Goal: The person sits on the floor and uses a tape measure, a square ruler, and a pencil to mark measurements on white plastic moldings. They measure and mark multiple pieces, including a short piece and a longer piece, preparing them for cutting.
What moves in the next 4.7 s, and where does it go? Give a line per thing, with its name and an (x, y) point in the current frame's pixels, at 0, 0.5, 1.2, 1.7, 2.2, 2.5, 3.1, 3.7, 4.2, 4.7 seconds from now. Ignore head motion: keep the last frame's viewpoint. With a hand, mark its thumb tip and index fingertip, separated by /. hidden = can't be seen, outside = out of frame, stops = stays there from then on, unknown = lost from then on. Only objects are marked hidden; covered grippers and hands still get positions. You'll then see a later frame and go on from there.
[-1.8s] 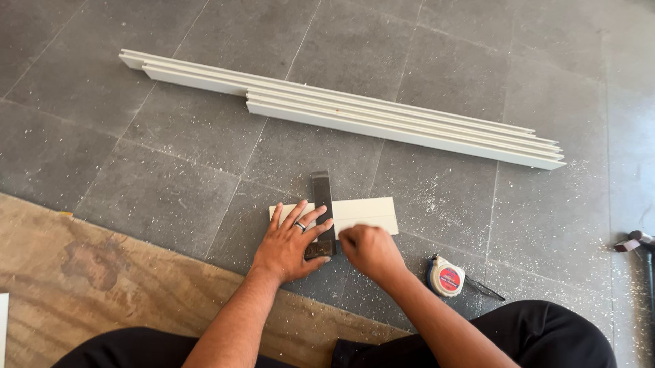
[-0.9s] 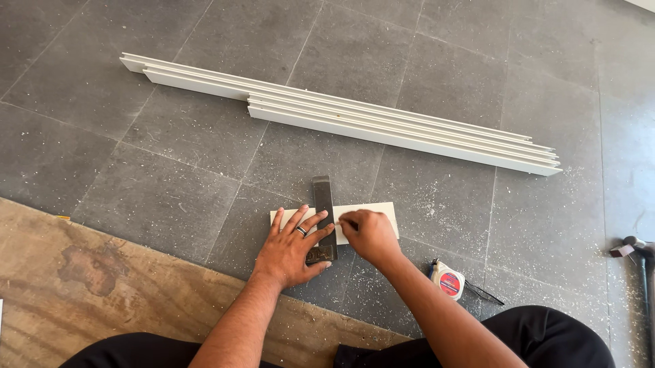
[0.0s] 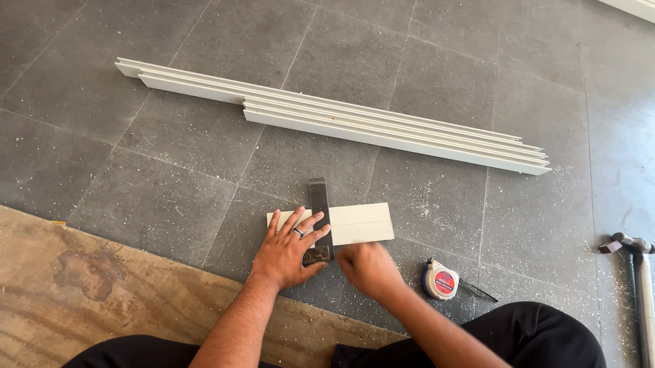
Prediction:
dark metal try square: (320, 225) (320, 225) (316, 223) (309, 232) (166, 223) (171, 227) stops
blue and white tape measure: (441, 280) (441, 280) (441, 280) (441, 280) (438, 273) (402, 267) (393, 251) (398, 229) stops
short orange pencil: hidden hidden (413, 217) hidden hidden hidden (379, 235) (383, 216) (378, 216) (376, 219)
left hand: (325, 268)/(325, 227) (325, 267)/(325, 227) (310, 268)/(304, 245) (301, 276)/(290, 258) (195, 249)/(175, 256) (324, 259)/(311, 244) (297, 246)/(297, 249) (296, 248)/(285, 235) (338, 277)/(328, 244) (343, 278)/(332, 241)
right hand: (341, 253)/(345, 257) (372, 229)/(368, 219) (409, 221)/(410, 206) (456, 229)/(457, 219) (422, 289)/(442, 250) (405, 287)/(398, 249) (387, 260)/(377, 244) (383, 230)/(388, 229) (378, 230)/(384, 230) (378, 231)/(384, 233)

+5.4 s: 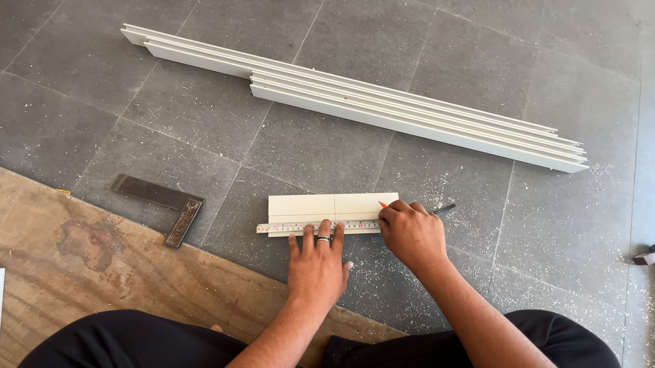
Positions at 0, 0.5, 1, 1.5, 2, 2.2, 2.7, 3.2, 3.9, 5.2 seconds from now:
blue and white tape measure: (401, 221) (404, 220) (417, 218) (429, 208) (429, 209) (429, 208) (425, 206) (423, 205) (422, 205) (417, 202)
short orange pencil: (384, 205) (335, 193) (372, 200) (381, 200) (378, 204) (377, 204) (370, 213) (369, 213) (369, 213) (342, 207)
right hand: (383, 220)/(389, 221) (332, 211)/(334, 189) (374, 200)/(371, 194) (375, 204)/(375, 196) (373, 209)/(373, 200) (372, 208)/(372, 200) (368, 217)/(367, 211) (366, 216)/(365, 211) (366, 216)/(365, 212) (344, 209)/(337, 205)

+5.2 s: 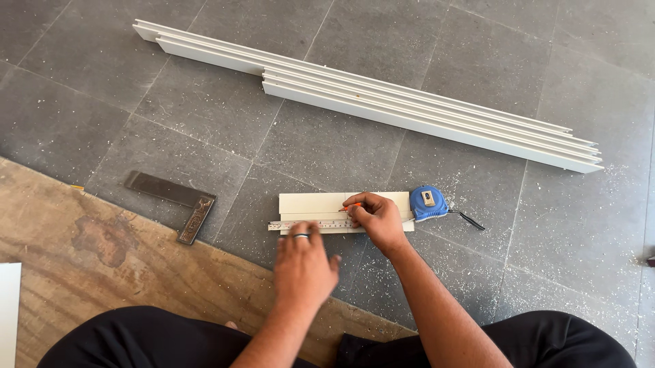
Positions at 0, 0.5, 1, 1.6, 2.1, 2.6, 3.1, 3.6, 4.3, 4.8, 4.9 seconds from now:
blue and white tape measure: (428, 202) (429, 203) (429, 201) (428, 201) (428, 202) (432, 203) (425, 201) (429, 198) (454, 229) (472, 251) (472, 251)
short orange pencil: (351, 208) (344, 211) (342, 214) (341, 213) (341, 213) (371, 195) hidden hidden hidden hidden hidden
left hand: (338, 259)/(311, 221) (324, 264)/(307, 221) (325, 266)/(305, 223) (325, 265)/(305, 222) (326, 266)/(306, 222) (326, 267)/(306, 221) (322, 267)/(306, 221) (325, 264)/(306, 225) (245, 221)/(234, 210) (284, 217)/(280, 213) (285, 216)/(281, 214)
right hand: (353, 209)/(346, 205) (343, 215)/(340, 210) (339, 218)/(336, 212) (339, 218)/(336, 212) (340, 217)/(337, 212) (373, 197)/(368, 190) (419, 202)/(427, 183) (420, 204)/(440, 184) (434, 232)/(449, 210) (414, 216)/(415, 208) (415, 215)/(415, 207)

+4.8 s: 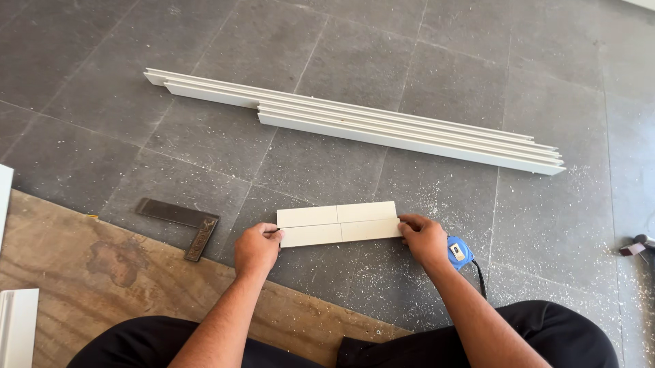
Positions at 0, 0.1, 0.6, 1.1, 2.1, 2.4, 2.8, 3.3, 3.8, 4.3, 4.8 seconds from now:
dark metal try square: (186, 217) (186, 217) (186, 217) (186, 217) (186, 217) (186, 222) (194, 209) (337, 235) (340, 230) stops
left hand: (281, 233)/(277, 230) (282, 232)/(278, 231) (281, 232)/(280, 231) (280, 234)/(280, 233) (277, 235)/(275, 231) (232, 245)/(201, 227) (220, 242)/(207, 229) (315, 278)/(322, 255) (316, 276)/(326, 251) (316, 273)/(326, 252) (320, 268)/(334, 244)
right hand: (402, 225)/(402, 218) (402, 224)/(403, 217) (400, 225)/(401, 217) (400, 225)/(400, 218) (408, 223)/(405, 215) (421, 229)/(417, 220) (418, 237)/(416, 227) (374, 258)/(381, 232) (365, 256)/(377, 217) (370, 249)/(362, 196) (369, 246)/(363, 198)

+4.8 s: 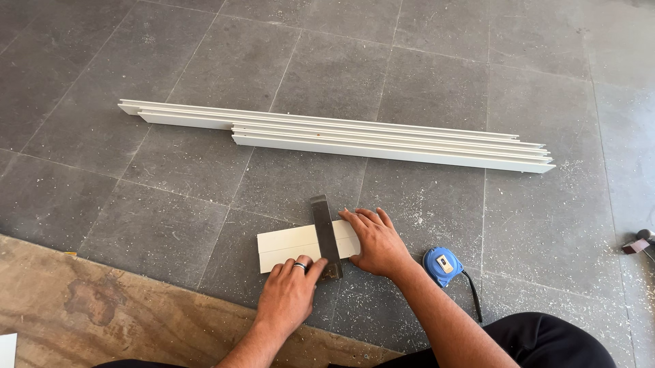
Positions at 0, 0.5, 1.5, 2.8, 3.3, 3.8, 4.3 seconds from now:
left hand: (305, 287)/(318, 261) (331, 282)/(328, 242) (341, 283)/(336, 239) stops
right hand: (353, 260)/(343, 212) (352, 260)/(344, 212) (352, 260)/(343, 212) (350, 245)/(347, 239) (350, 245)/(348, 240) (351, 245)/(348, 240) (355, 251)/(350, 247)

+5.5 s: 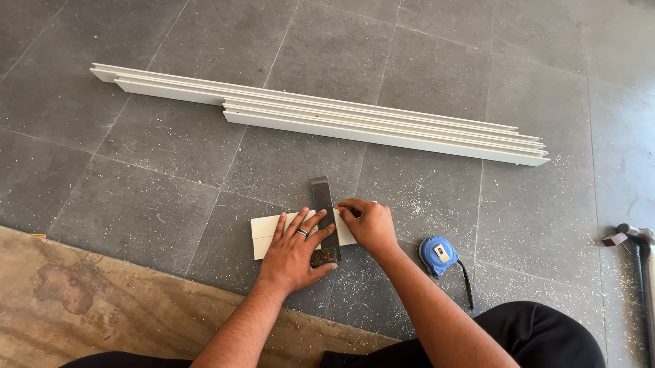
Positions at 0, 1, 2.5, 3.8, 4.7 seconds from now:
dark metal try square: (325, 225) (325, 225) (289, 227) stops
short orange pencil: (342, 209) (352, 207) (348, 198) (309, 233) (309, 252)
left hand: (334, 270)/(331, 227) (335, 270)/(330, 227) (291, 273)/(292, 229) stops
right hand: (344, 209)/(342, 203) (350, 204)/(343, 196) (351, 247)/(346, 199) (315, 235)/(310, 228) (317, 247)/(312, 244)

